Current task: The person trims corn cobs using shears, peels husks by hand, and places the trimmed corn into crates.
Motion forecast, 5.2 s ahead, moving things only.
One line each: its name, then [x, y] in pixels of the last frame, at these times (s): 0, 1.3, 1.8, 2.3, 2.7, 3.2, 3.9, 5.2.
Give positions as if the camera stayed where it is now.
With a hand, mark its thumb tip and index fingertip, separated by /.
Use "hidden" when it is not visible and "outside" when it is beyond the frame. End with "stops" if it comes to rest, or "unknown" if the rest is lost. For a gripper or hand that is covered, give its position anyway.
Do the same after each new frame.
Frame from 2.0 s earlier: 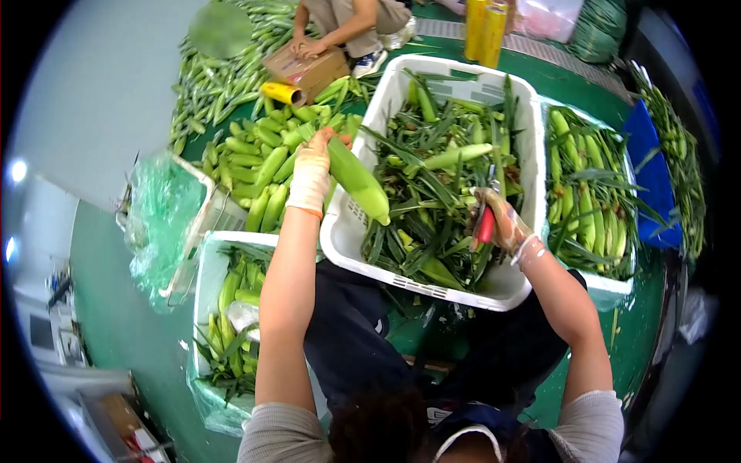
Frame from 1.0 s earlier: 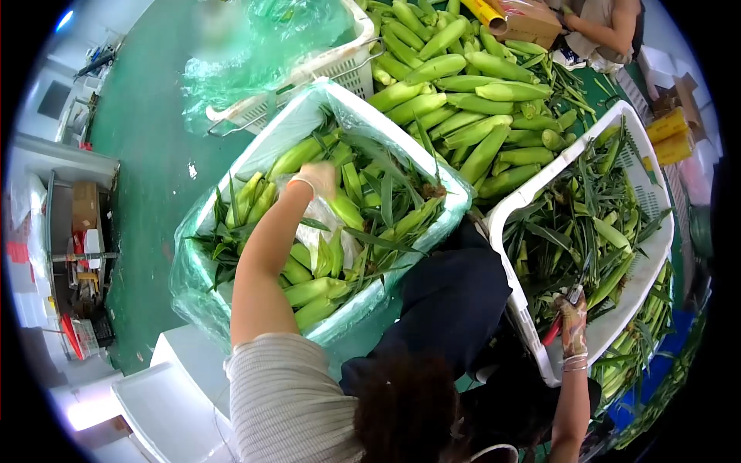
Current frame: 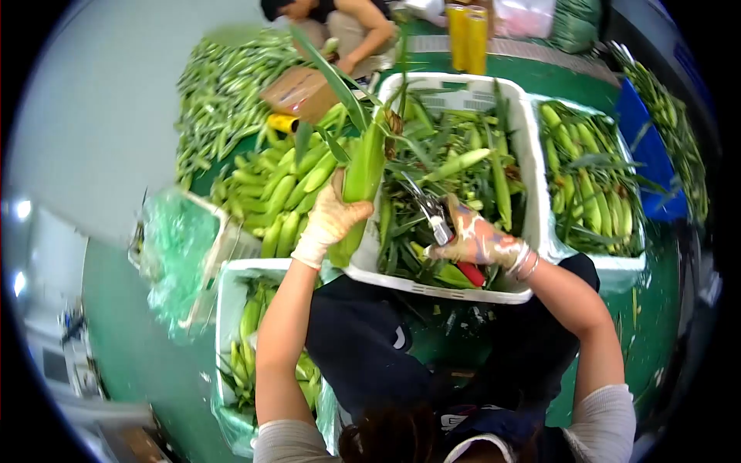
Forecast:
red-handled pruning shears: [442, 234] [478, 193] [456, 198] [449, 206] [463, 216] [469, 213] [525, 177] [433, 253]
green corn cob: [360, 185] [429, 211] [439, 158] [428, 144] [423, 149] [411, 177] [238, 209] hidden
left hand: [370, 208]/[357, 172] [409, 225]/[420, 209] [399, 156]/[390, 148] [341, 154]/[350, 159] [338, 160]/[347, 163] [355, 163]/[360, 166] [267, 168]/[276, 167] [334, 217]/[314, 190]
right hand: [432, 255]/[441, 204] [461, 209]/[465, 213] [445, 209]/[463, 172] [428, 213]/[449, 190] [447, 228]/[468, 191] [455, 220]/[462, 216] [506, 166]/[522, 152] [421, 276]/[442, 237]

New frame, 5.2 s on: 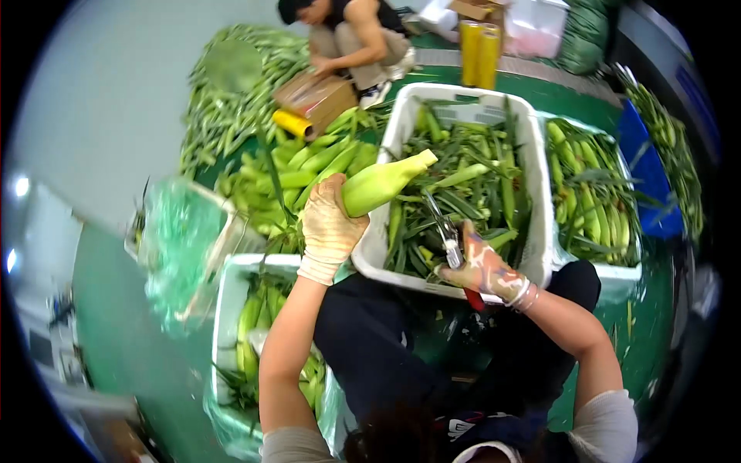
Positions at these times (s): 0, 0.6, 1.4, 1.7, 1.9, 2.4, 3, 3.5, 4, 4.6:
red-handled pruning shears: [453, 249] [510, 200] [479, 234] [500, 227] [490, 216] [500, 206] [486, 236] [486, 241] [440, 251] [513, 198]
green corn cob: [373, 188] [423, 187] [459, 194] [401, 181] [414, 181] [402, 195] [312, 168] [279, 185] hidden hidden
green corn cob: hidden hidden hidden hidden hidden hidden [240, 353] [243, 358] [366, 188] [483, 201]
left hand: [359, 210]/[344, 181] [419, 179]/[440, 150] [464, 190]/[470, 186] [429, 173]/[429, 167] [439, 197]/[425, 179] [431, 211]/[421, 184] [279, 172]/[285, 168] [259, 371]/[247, 368] [347, 201]/[345, 179] [450, 187]/[469, 165]
right hand: [442, 271]/[461, 235] [496, 202]/[494, 211] [483, 233]/[485, 212] [500, 241]/[507, 222] [484, 232]/[493, 208] [486, 220]/[490, 223] [478, 239]/[477, 234] [481, 252]/[480, 236] [423, 268]/[438, 239] [501, 201]/[496, 214]

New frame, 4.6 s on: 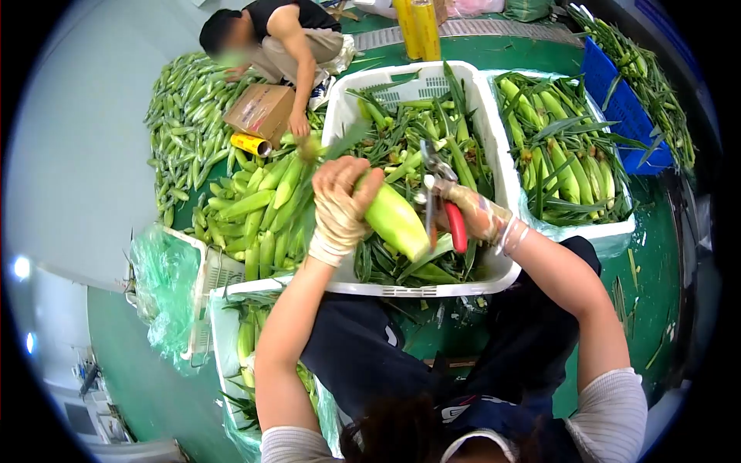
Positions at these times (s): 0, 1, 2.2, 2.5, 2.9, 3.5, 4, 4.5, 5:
red-handled pruning shears: [440, 191] [445, 210] [433, 161] [414, 190] [413, 173] [446, 176] [469, 161] [515, 159] [356, 98]
green corn cob: [384, 214] [377, 230] [377, 228] [346, 222] [344, 218] [429, 208] [433, 187] [414, 186] [344, 153]
left hand: [369, 194]/[376, 168] [397, 224]/[384, 198] [375, 205]/[386, 171] [311, 170]/[332, 173] [342, 179]/[339, 145] [426, 196]/[388, 148] [405, 179]/[396, 189] [344, 169]/[362, 192] [353, 248]/[352, 249]
right hand: [424, 199]/[425, 213] [435, 238]/[434, 209] [411, 181]/[409, 166] [405, 205]/[409, 188] [399, 182]/[410, 167] [430, 186]/[434, 185] [446, 178]/[449, 167] [494, 171]/[482, 175] [340, 119]/[339, 107]

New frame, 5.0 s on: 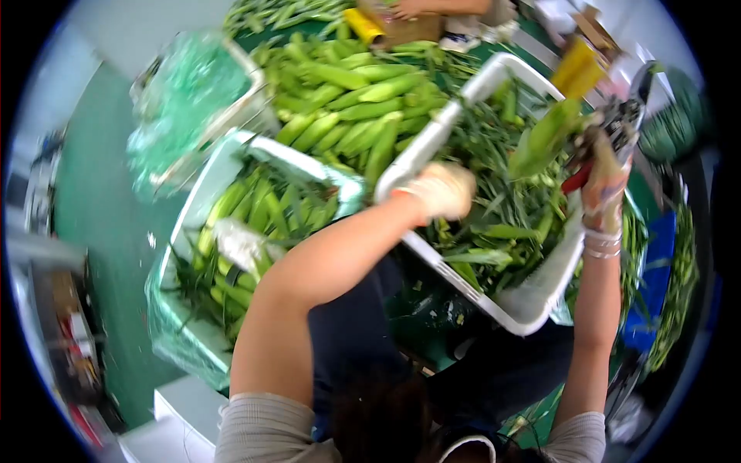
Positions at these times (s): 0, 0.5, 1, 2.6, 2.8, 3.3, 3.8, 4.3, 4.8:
red-handled pruning shears: [614, 130] [444, 10] [491, 145] [499, 286] [512, 304] [521, 323] [471, 263] [532, 240] [565, 224]
green corn cob: [546, 139] [410, 34] hidden hidden hidden hidden hidden hidden hidden
ice bottle in clear plastic bag: [243, 247] [243, 247] [242, 247] [92, 126] [120, 112] hidden hidden hidden hidden
green corn cob: hidden hidden hidden [215, 224] [215, 224] [240, 198] [455, 84] [513, 136] [549, 189]
left hand: [465, 212]/[456, 209] [251, 184]/[250, 176] [236, 227]/[226, 227] [54, 78]/[55, 77] [158, 134]/[160, 132] [245, 201]/[241, 190] [399, 35]/[407, 37] [486, 91]/[485, 97] [555, 154]/[545, 147]
right hand: [588, 125]/[590, 114] [421, 22]/[432, 19] [477, 165]/[476, 135] [474, 306]/[483, 273] [490, 311]/[502, 289] [500, 336]/[512, 314] [450, 276]/[487, 243] [513, 243]/[517, 245] [547, 236]/[547, 227]

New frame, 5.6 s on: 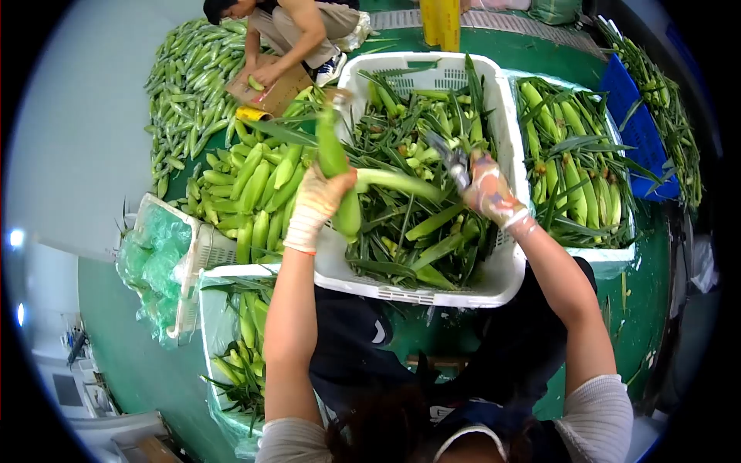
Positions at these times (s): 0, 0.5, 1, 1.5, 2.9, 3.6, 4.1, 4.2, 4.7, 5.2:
red-handled pruning shears: [459, 170] [445, 217] [463, 232] [449, 224] [383, 259] [435, 194] [435, 205] [424, 212] [443, 208] [457, 201]
green corn cob: [338, 174] [401, 189] [394, 229] [248, 162] hidden hidden hidden hidden hidden hidden
green corn cob: hidden hidden hidden hidden [190, 263] [406, 186] [361, 211] [366, 209] [371, 217] [365, 247]
left hand: [352, 173]/[345, 162] [395, 200]/[391, 191] [414, 239]/[414, 227] [230, 166]/[241, 161] [194, 271]/[173, 269] [427, 225]/[406, 183] [376, 194]/[353, 175] [386, 198]/[363, 180] [382, 202]/[371, 188] [363, 199]/[383, 215]
right hand: [460, 176]/[467, 161] [435, 239]/[445, 201] [459, 261]/[438, 230] [440, 240]/[440, 229] [364, 275]/[365, 254] [422, 217]/[426, 202] [430, 216]/[448, 190] [414, 232]/[434, 199] [429, 226]/[438, 216] [445, 223]/[449, 225]

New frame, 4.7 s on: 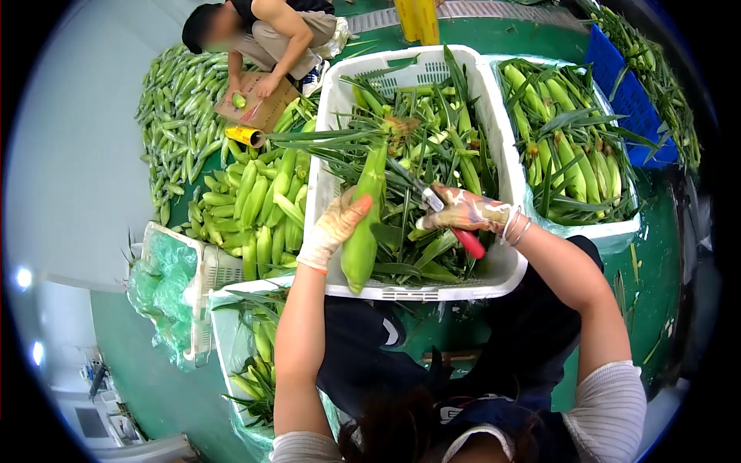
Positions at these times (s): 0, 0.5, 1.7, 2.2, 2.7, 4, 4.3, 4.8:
red-handled pruning shears: [434, 203] [447, 194] [436, 235] [410, 272] [430, 209] [403, 206] [428, 231] [440, 238]
green corn cob: [365, 220] [360, 250] hidden hidden hidden hidden hidden hidden
green corn cob: hidden hidden [295, 395] [214, 295] [365, 206] [350, 186] [288, 181] hidden
left hand: [373, 205]/[362, 191] [351, 204]/[375, 217] [296, 388]/[287, 400] [236, 302]/[217, 302] [372, 217]/[349, 182] [304, 182]/[319, 180] [245, 187]/[259, 181] [252, 309]/[252, 307]
right hand: [421, 223]/[431, 211] [437, 217]/[443, 219] [429, 240]/[433, 237] [410, 293]/[400, 253] [418, 236]/[423, 206] [397, 220]/[409, 181] [415, 246]/[420, 242] [428, 241]/[433, 237]

